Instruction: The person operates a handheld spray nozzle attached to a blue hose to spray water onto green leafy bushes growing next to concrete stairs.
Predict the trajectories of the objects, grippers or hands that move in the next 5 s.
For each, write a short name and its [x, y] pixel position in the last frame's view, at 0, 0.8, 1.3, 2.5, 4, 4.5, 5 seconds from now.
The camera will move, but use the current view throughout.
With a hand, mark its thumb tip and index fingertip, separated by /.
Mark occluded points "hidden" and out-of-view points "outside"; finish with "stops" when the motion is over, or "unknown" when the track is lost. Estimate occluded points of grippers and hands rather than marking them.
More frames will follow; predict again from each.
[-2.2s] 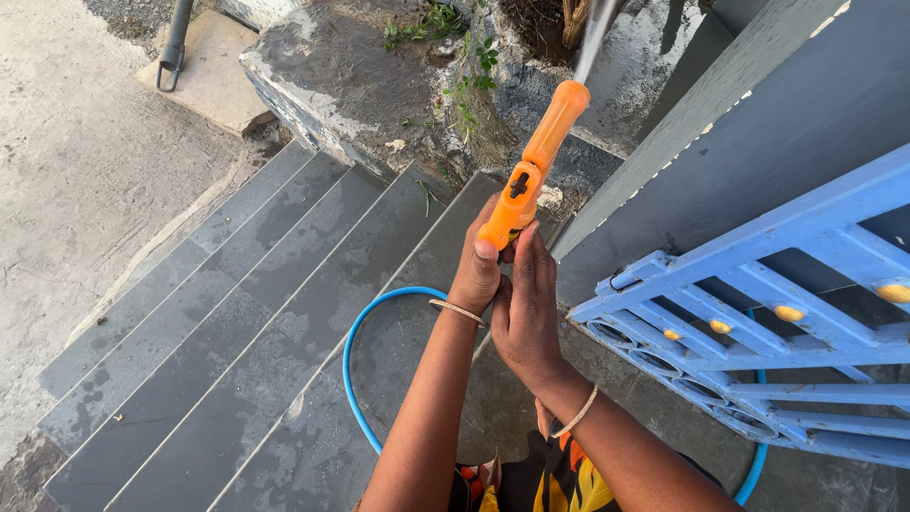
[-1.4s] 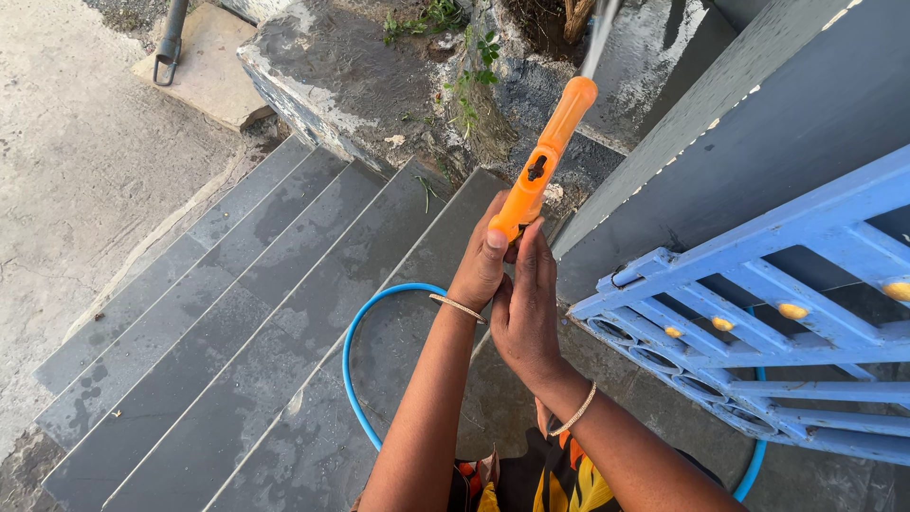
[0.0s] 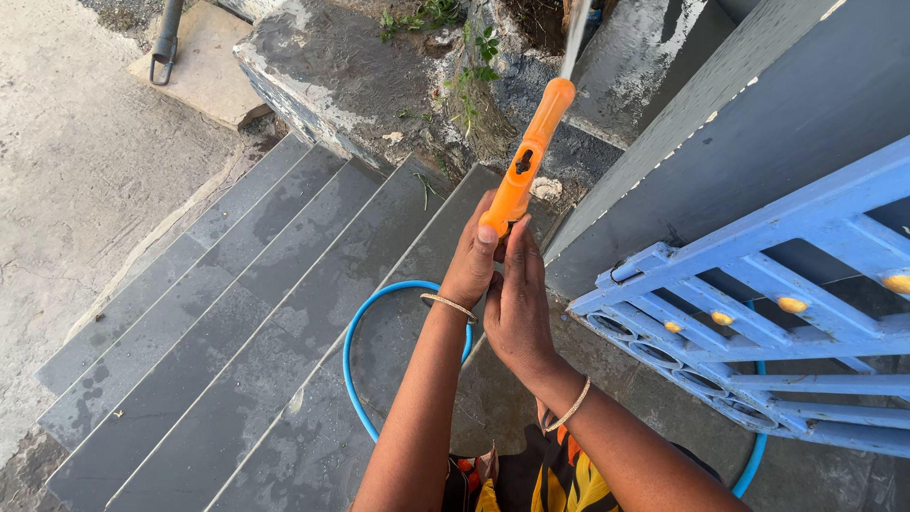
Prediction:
orange spray nozzle: [526, 159] [493, 156] [505, 156] [501, 149] [504, 153] [510, 157] [525, 161]
left hand: [483, 233]/[519, 203] [456, 256]/[489, 182] [458, 261]/[503, 181] [463, 230]/[505, 195] [466, 218]/[504, 193] [473, 217]/[507, 194] [480, 218]/[516, 205]

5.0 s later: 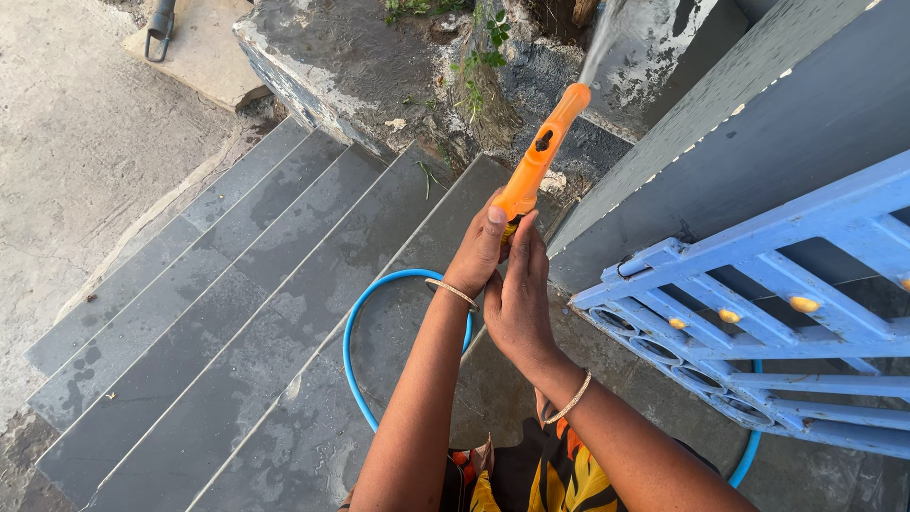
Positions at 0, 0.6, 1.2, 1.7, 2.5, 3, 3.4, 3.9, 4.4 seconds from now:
orange spray nozzle: [539, 154] [542, 155] [541, 156] [539, 156] [533, 154] [540, 156] [579, 198] [511, 227] [486, 197]
blue garden hose: [348, 324] [345, 326] [344, 326] [343, 327] [343, 327] [340, 336] [329, 351] [333, 353] [314, 362]
left hand: [492, 211]/[526, 199] [494, 210]/[528, 196] [492, 211]/[527, 205] [493, 209]/[526, 202] [488, 212]/[524, 201] [498, 214]/[526, 192] [526, 249]/[525, 204] [466, 380]/[427, 324] [452, 318]/[435, 309]
right hand: [493, 271]/[530, 215] [494, 274]/[531, 217] [493, 273]/[529, 218] [495, 275]/[529, 218] [496, 275]/[528, 217] [497, 271]/[530, 216] [546, 233]/[545, 205] [470, 256]/[475, 225] [444, 217]/[470, 187]

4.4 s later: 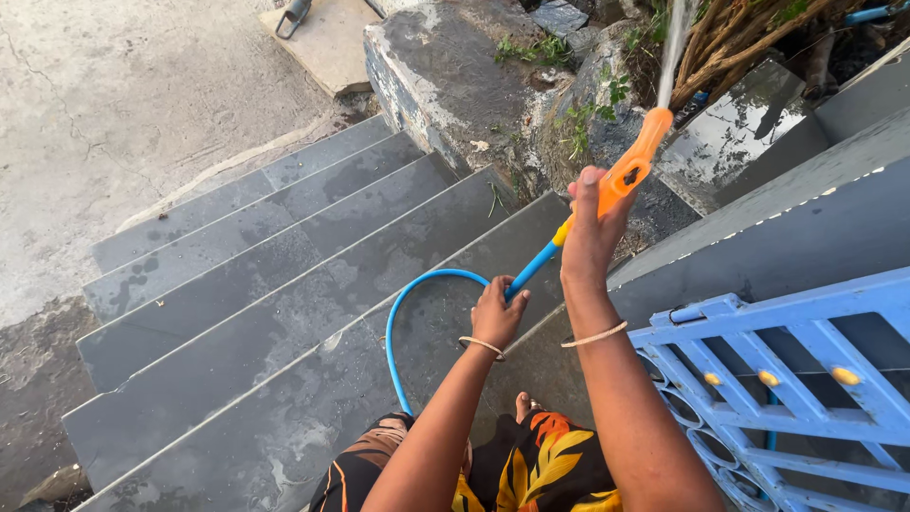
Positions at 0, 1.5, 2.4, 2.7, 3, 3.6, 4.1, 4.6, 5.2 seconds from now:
orange spray nozzle: [627, 172] [96, 353] outside outside outside outside outside outside outside
blue garden hose: [412, 284] [301, 389] [224, 432] [193, 432] [162, 395] [213, 399] [223, 375] [214, 386] [210, 382]
left hand: [527, 294]/[511, 284] [205, 351]/[229, 341] [51, 408]/[109, 380] [21, 396]/[91, 369] [35, 346]/[90, 345] [47, 363]/[96, 357] [64, 366]/[111, 363] [46, 377]/[95, 370] [86, 350]/[77, 372]
right hand: [591, 176]/[609, 165] [66, 365]/[76, 380] outside outside outside outside outside/[7, 357] outside outside

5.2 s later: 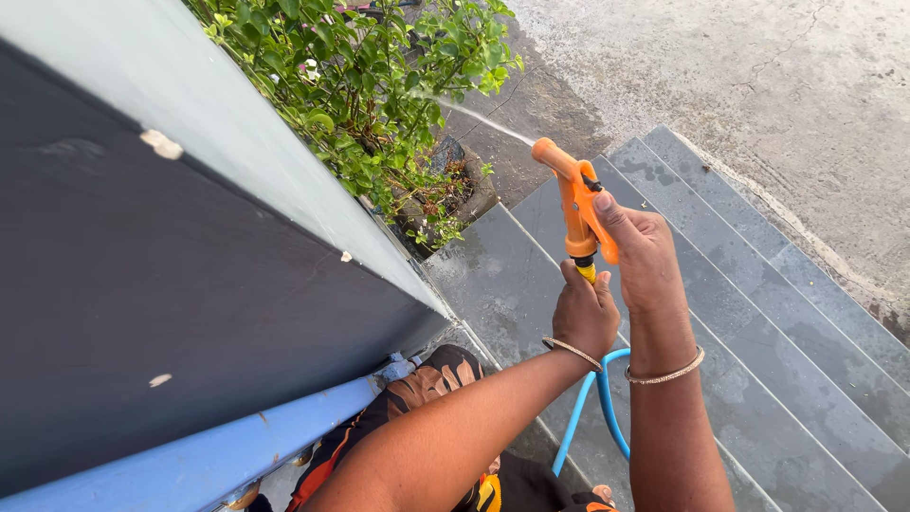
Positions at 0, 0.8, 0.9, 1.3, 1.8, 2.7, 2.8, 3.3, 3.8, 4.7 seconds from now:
orange spray nozzle: [576, 196] [584, 205] [583, 206] [584, 209] [590, 214] [591, 216] [590, 216] [629, 185] [710, 153] [625, 146]
blue garden hose: [609, 412] [619, 413] [621, 413] [627, 414] [632, 404] [632, 398] [629, 398] [616, 424] [582, 441] [555, 414]
left hand: [607, 273]/[581, 266] [620, 290]/[591, 278] [621, 291]/[592, 278] [624, 298]/[593, 279] [631, 306]/[605, 288] [635, 312]/[616, 293] [634, 312]/[612, 294] [631, 309]/[607, 276] [614, 261]/[608, 231] [581, 282]/[563, 250]
right hand: [607, 200]/[583, 221] [615, 196]/[591, 226] [613, 197]/[596, 232] [608, 200]/[594, 233] [608, 201]/[603, 243] [602, 202]/[603, 243] [604, 203]/[606, 248] [684, 184]/[638, 176] [780, 190]/[722, 141] [704, 153]/[632, 134]

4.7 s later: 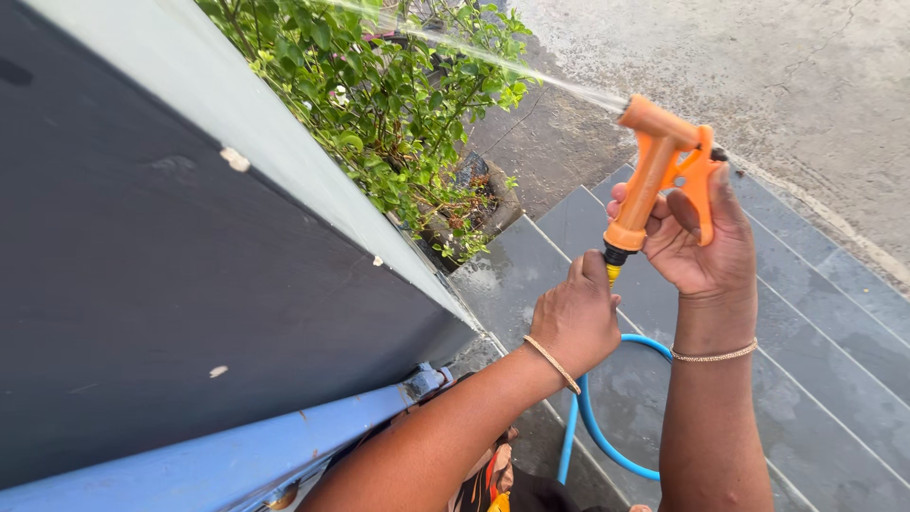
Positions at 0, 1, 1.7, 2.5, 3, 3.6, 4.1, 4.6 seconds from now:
orange spray nozzle: [657, 166] [618, 167] [670, 152] [687, 155] [723, 155] [730, 154] [720, 155] [714, 155]
blue garden hose: [594, 432] [617, 393] [605, 402] [601, 404] [601, 411] [587, 411] stops
left hand: [617, 300]/[598, 268] [625, 252]/[626, 268] [643, 236]/[626, 258] [664, 247]/[632, 261] [680, 262]/[642, 262] [667, 256]/[629, 257] stops
right hand: [738, 170]/[664, 154] [680, 163]/[639, 164] [742, 167]/[683, 147] [761, 167]/[696, 150] [805, 180]/[729, 202] [807, 180]/[751, 249] [791, 186]/[740, 248] [788, 180]/[722, 162]

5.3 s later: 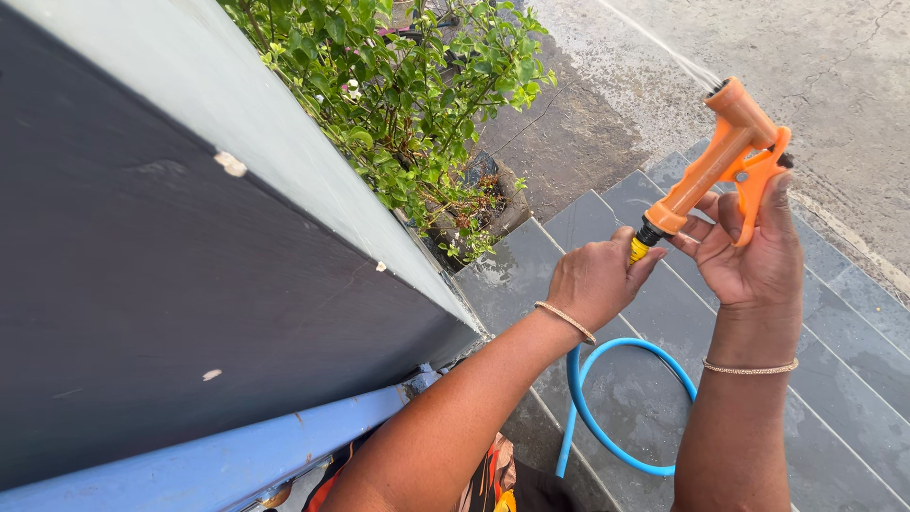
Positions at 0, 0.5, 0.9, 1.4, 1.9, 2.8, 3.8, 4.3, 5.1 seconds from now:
orange spray nozzle: [722, 154] [722, 153] [717, 154] [727, 150] [714, 155] [625, 186] [561, 200] [524, 202] [550, 235]
left hand: [663, 255]/[627, 255] [662, 254]/[626, 254] [664, 255]/[626, 258] [669, 258]/[629, 258] [662, 258]/[625, 259] [611, 269]/[584, 270] [570, 273]/[545, 269] [547, 243]/[545, 260] [575, 268]/[576, 302]
right hand: [800, 181]/[729, 192] [797, 180]/[732, 178] [793, 181]/[736, 178] [803, 182]/[740, 175] [789, 184]/[728, 178] [684, 191]/[647, 205] [596, 208]/[571, 241] [544, 211]/[533, 246] [559, 227]/[559, 264]

